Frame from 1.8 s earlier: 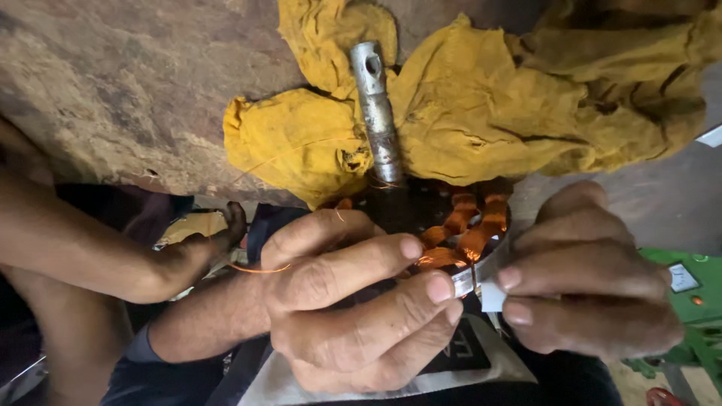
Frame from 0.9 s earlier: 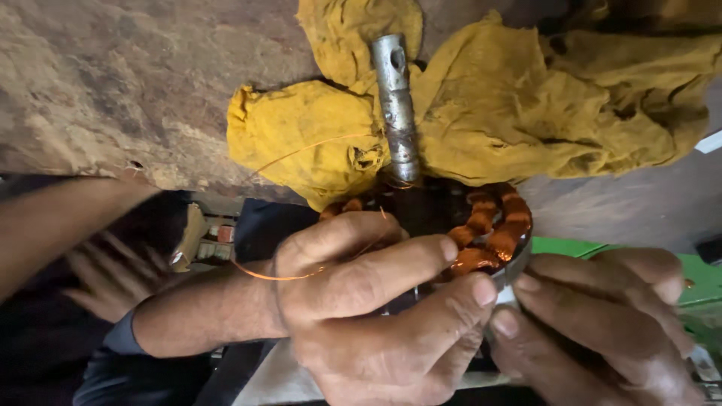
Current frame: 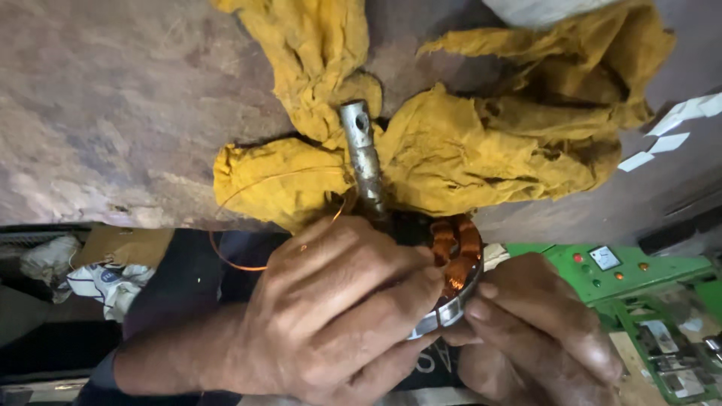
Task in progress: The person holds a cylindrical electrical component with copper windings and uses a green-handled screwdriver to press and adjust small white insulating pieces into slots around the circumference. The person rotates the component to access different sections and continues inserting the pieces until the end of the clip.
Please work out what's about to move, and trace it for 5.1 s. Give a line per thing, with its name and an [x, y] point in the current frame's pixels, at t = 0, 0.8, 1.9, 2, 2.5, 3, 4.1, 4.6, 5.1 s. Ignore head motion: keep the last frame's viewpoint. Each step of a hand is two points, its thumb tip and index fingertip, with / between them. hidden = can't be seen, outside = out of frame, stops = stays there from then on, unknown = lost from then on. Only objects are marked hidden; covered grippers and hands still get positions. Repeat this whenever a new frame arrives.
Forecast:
copper-wound stator with metal shaft: [400, 271] [421, 292] [423, 325] [408, 339] [394, 373] [422, 375] [431, 392] [425, 401] [415, 388]
green-handled screwdriver: hidden hidden hidden hidden outside outside [653, 393] outside [526, 363]
left hand: [428, 331]/[431, 276] [425, 353]/[444, 303] outside/[408, 375] outside/[408, 381] [416, 373]/[421, 334] [437, 380]/[473, 376] [442, 389]/[482, 398] [441, 396]/outside [433, 383]/[461, 396]
right hand: [451, 333]/[471, 306] [423, 316]/[474, 317] [460, 360]/[490, 376] [457, 358]/[472, 378] outside outside [597, 393]/[649, 384] outside [456, 353]/[481, 357]

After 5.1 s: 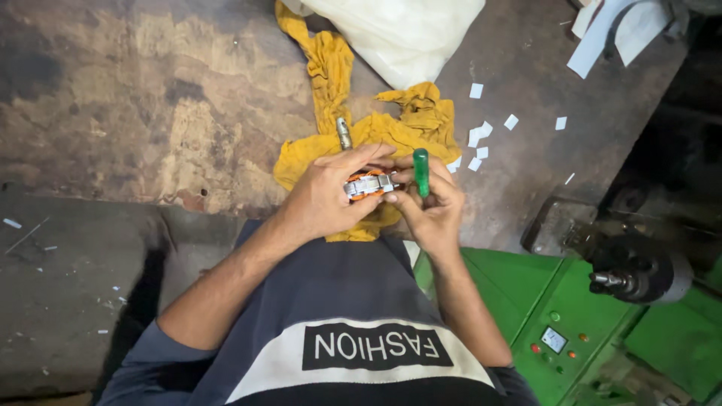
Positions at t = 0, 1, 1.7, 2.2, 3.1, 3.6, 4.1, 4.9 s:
copper-wound stator with metal shaft: [368, 185] [372, 157] [385, 167] [390, 169] [391, 168] [391, 171] stops
green-handled screwdriver: [422, 180] [533, 169] [497, 132] [497, 121] [483, 120] [501, 157] [491, 141] [521, 161]
left hand: [378, 194]/[382, 143] [374, 176]/[393, 114] [387, 174]/[403, 140] [394, 171]/[413, 138] [398, 175]/[412, 141] [394, 177]/[409, 148] [391, 181]/[402, 151] [394, 183]/[412, 151]
right hand: [391, 197]/[400, 180] [523, 174]/[521, 156] [488, 145]/[505, 122] [484, 125]/[500, 105] [533, 118]/[490, 119] [564, 159]/[507, 157] [556, 133]/[501, 142] [571, 162]/[537, 161]

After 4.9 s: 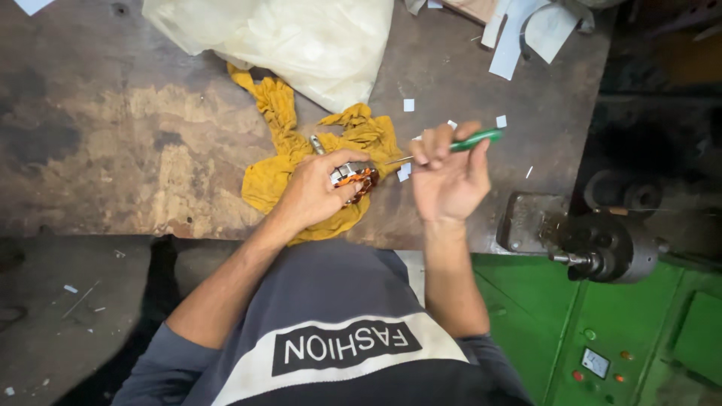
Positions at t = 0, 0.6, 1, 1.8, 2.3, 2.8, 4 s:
copper-wound stator with metal shaft: [352, 178] [353, 195] [355, 202] [357, 199] [356, 193] [349, 185] [346, 171]
green-handled screwdriver: [453, 147] [444, 203] [434, 215] [486, 226] [455, 174] [424, 208] [386, 185]
small white insulating piece: [438, 128] [438, 128] [438, 128] [438, 128] [443, 150] [357, 134] [286, 91]
left hand: [358, 184]/[368, 156] [357, 210]/[365, 182] [361, 214]/[369, 188] [361, 208]/[366, 182] [354, 202]/[357, 194] [354, 200]/[354, 189] [349, 178]/[348, 185]
right hand: [490, 139]/[462, 142] [467, 217]/[456, 202] [456, 222]/[447, 209] [480, 223]/[479, 217] [444, 169]/[450, 160] [396, 195]/[396, 192] [365, 186]/[358, 171]

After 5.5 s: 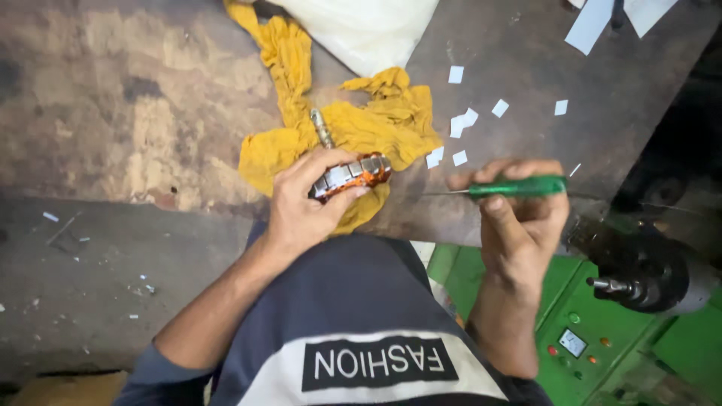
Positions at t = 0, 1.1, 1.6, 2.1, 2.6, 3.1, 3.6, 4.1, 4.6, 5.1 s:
copper-wound stator with metal shaft: [350, 176] [352, 178] [347, 176] [349, 177] [347, 177] [351, 173] [349, 162] [348, 155] stops
green-handled screwdriver: [491, 188] [441, 139] [447, 159] [432, 136] [520, 166] [458, 161] [460, 182] [430, 180] [417, 170] [396, 188]
small white insulating piece: [438, 152] [438, 152] [438, 152] [438, 152] [438, 152] [438, 157] [424, 172] [406, 191] [407, 184] [404, 183]
left hand: [363, 186]/[354, 152] [359, 191]/[361, 156] [356, 187]/[361, 155] [358, 187]/[360, 154] [359, 189]/[359, 155] [363, 185]/[350, 158] [357, 178]/[352, 149] [358, 171]/[353, 141] stops
right hand: [491, 192]/[506, 177] [432, 132]/[462, 112] [433, 157]/[442, 146] [416, 145]/[425, 132] [503, 158]/[517, 150] [435, 158]/[450, 145] [444, 170]/[444, 161] [401, 169]/[400, 168] [385, 164]/[393, 160] [369, 176]/[374, 153]

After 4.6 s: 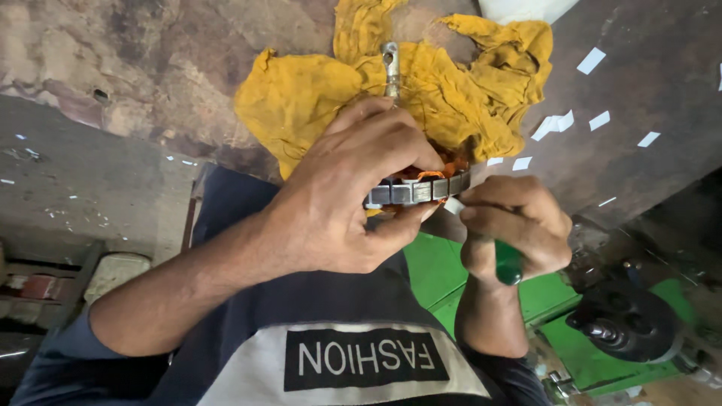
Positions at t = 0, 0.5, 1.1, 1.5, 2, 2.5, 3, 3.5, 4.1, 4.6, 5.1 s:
copper-wound stator with metal shaft: [412, 187] [406, 183] [404, 181] [405, 176] [408, 167] [411, 166] [415, 194] [410, 225] [413, 226] [408, 219] [404, 218]
green-handled screwdriver: [507, 257] [469, 269] [487, 241] [461, 269] [457, 259] [474, 230] [571, 229] [563, 279] [572, 259] [553, 239] [567, 322]
small white insulating piece: [453, 205] [444, 200] [438, 202] [439, 204] hidden hidden hidden hidden hidden hidden hidden
left hand: [415, 211]/[424, 176] [417, 211]/[422, 168] [417, 211]/[426, 166] [417, 208]/[431, 163] [413, 208]/[435, 156] [414, 204]/[432, 159] [404, 222]/[444, 172] [412, 244]/[433, 205] [420, 246]/[440, 211] [420, 238]/[439, 205] [415, 233]/[432, 204]
right hand: [469, 233]/[470, 210] [430, 222]/[453, 201] [459, 212]/[460, 192] [439, 216]/[447, 202] [436, 218]/[446, 194] [457, 202]/[461, 191] [538, 223]/[539, 208] [543, 282]/[595, 275] [557, 258]/[607, 251] [538, 235]/[583, 223] [552, 308]/[587, 307]

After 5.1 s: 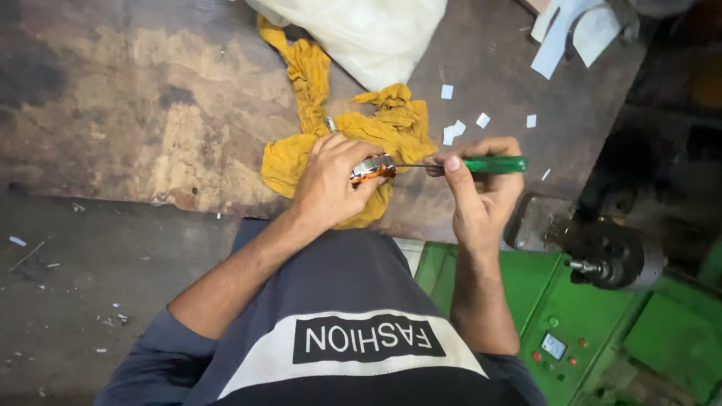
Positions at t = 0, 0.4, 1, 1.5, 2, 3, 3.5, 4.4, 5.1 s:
copper-wound stator with metal shaft: [368, 169] [368, 164] [362, 169] [365, 167] [366, 157] [366, 156] [364, 157] [359, 160] [367, 191]
green-handled screwdriver: [465, 165] [440, 151] [505, 143] [480, 132] [456, 181] [421, 186] [417, 187] [417, 159] [414, 200]
small white insulating piece: [458, 127] [458, 127] [458, 127] [443, 153] [425, 183] [397, 188] [402, 186] hidden hidden
left hand: [379, 178]/[378, 153] [379, 176]/[377, 154] [373, 180]/[369, 151] [374, 184]/[371, 150] [372, 170]/[371, 144] [375, 168]/[371, 146] [374, 169]/[368, 147] [366, 164]/[368, 144] [364, 210]/[346, 177]
right hand: [449, 158]/[470, 153] [421, 157]/[445, 144] [487, 136]/[494, 126] [472, 131]/[480, 124] [441, 175]/[440, 165] [392, 171]/[394, 165] [391, 177]/[390, 163] [388, 163]/[393, 154] [392, 216]/[396, 191]

